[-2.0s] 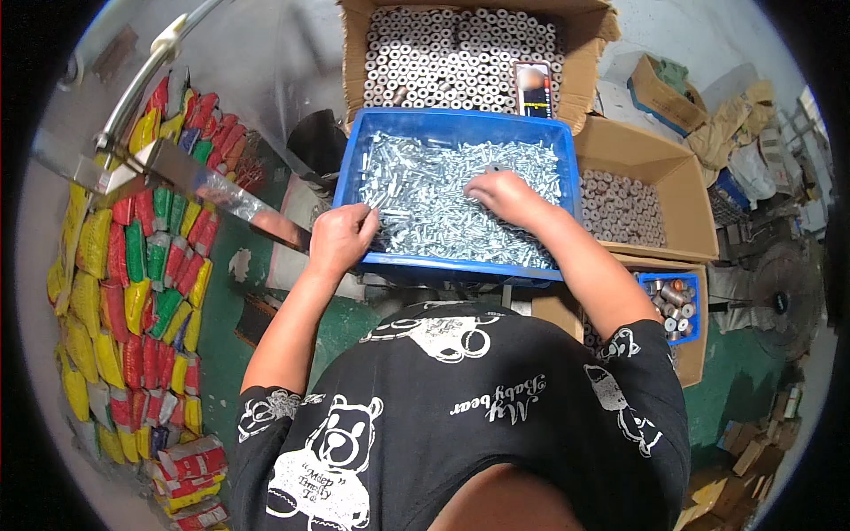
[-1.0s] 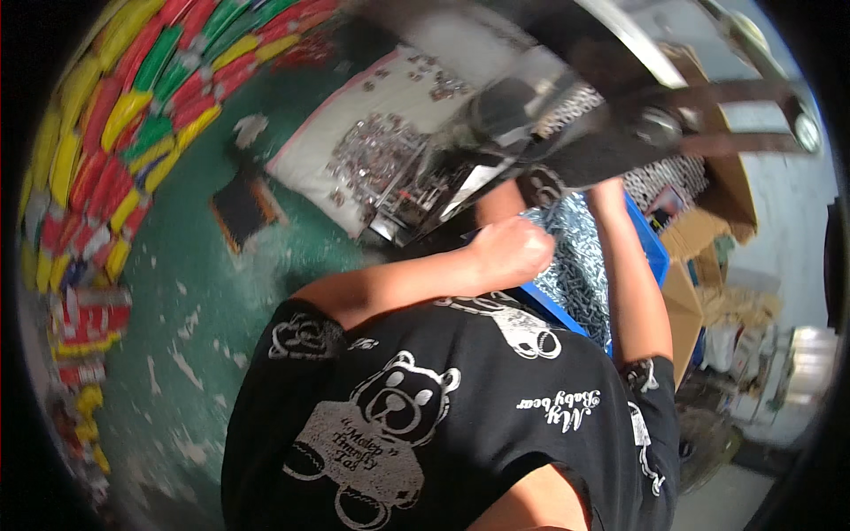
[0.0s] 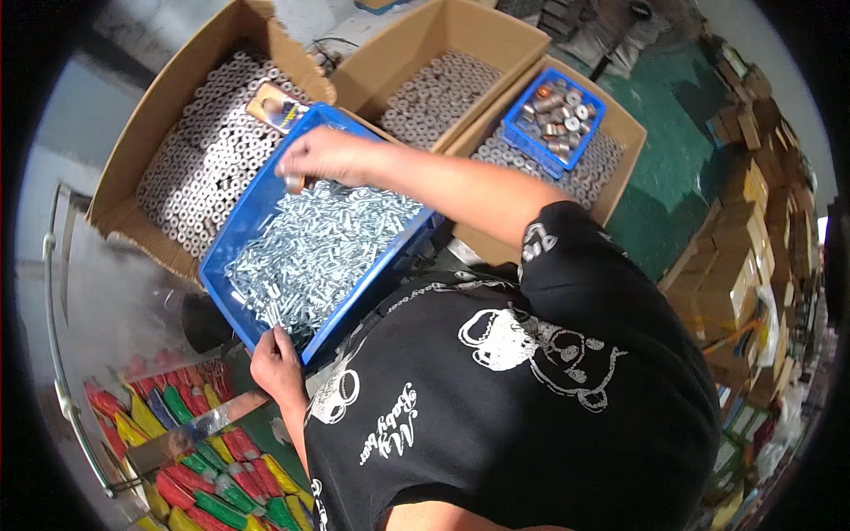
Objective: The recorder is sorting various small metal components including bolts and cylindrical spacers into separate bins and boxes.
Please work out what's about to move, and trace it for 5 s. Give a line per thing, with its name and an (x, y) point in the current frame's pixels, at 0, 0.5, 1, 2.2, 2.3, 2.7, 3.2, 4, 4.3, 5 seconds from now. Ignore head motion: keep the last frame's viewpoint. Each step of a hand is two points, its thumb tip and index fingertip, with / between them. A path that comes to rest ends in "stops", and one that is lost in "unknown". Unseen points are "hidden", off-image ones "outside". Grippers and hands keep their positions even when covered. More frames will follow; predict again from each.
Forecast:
metal cylindrical spacer: hidden hidden hidden (210, 180) (209, 180) (206, 227) (210, 295) hidden hidden hidden
left hand: (276, 327)/(277, 346) (274, 329)/(276, 347) (277, 334)/(280, 352) (292, 324)/(297, 339) (292, 324)/(297, 337) (291, 322)/(297, 337) (292, 320)/(295, 333) (278, 326)/(280, 343) (276, 329)/(278, 346) (286, 322)/(290, 335)
right hand: (280, 172)/(278, 175) (502, 169)/(494, 164) (501, 194)/(495, 189) (210, 184)/(206, 169) (209, 185)/(210, 167) (205, 174)/(211, 169) (180, 298)/(184, 286) (326, 214)/(324, 215) (320, 208)/(320, 208) (272, 220)/(277, 214)

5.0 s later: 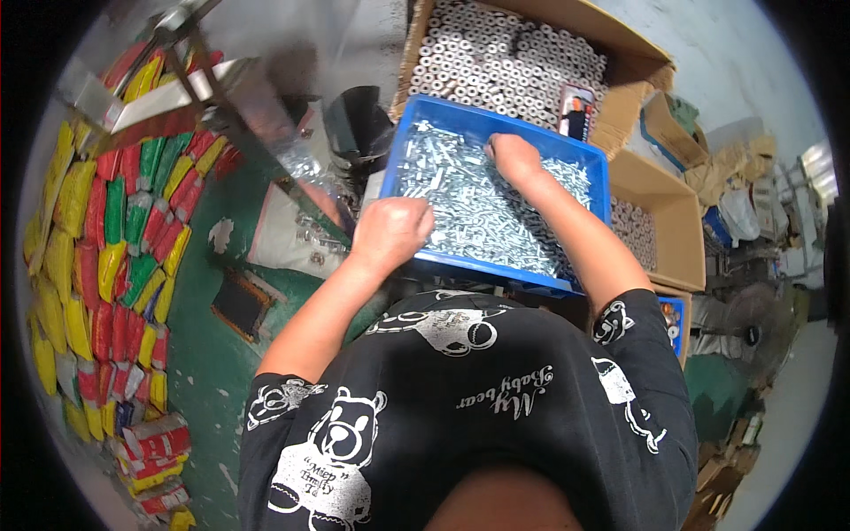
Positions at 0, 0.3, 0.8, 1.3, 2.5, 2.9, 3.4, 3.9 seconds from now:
left hand: (431, 212)/(415, 220) (447, 223)/(440, 227) (456, 221)/(448, 226) (417, 208)/(402, 215) (411, 200)/(396, 207) (411, 203)/(393, 213) (416, 211)/(398, 222) (431, 215)/(415, 225)
right hand: (488, 150)/(491, 151) (512, 152)/(515, 142) (441, 99)/(441, 87) (622, 224)/(612, 217) (672, 312)/(668, 307) (635, 345)/(633, 339) (682, 311)/(676, 302) (497, 74)/(500, 55)

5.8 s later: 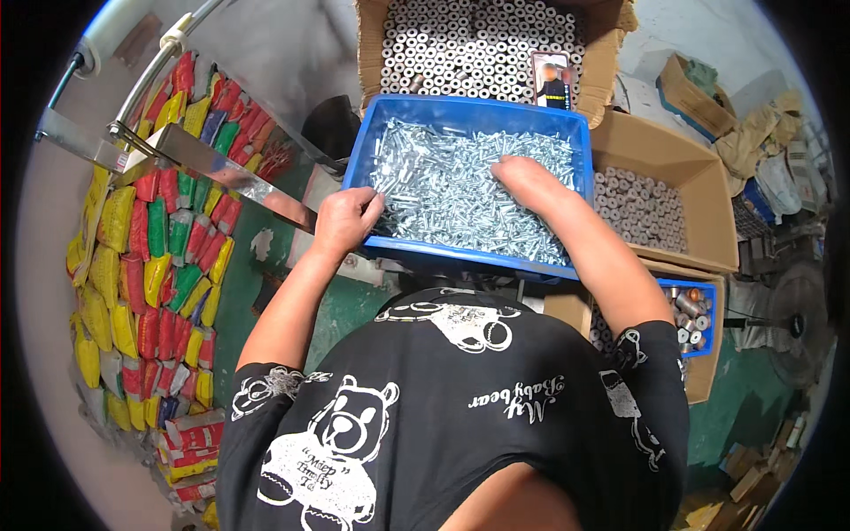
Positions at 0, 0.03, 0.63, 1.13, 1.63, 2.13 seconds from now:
left hand: (381, 197)/(368, 207) (381, 198)/(367, 208) (387, 197)/(376, 206) (406, 206)/(399, 214) (405, 205)/(406, 213) (384, 204)/(375, 214)
right hand: (504, 181)/(500, 175) (504, 180)/(500, 174) (517, 151)/(512, 148) (465, 162)/(473, 163) (432, 143)/(437, 152) (463, 132)/(460, 121)

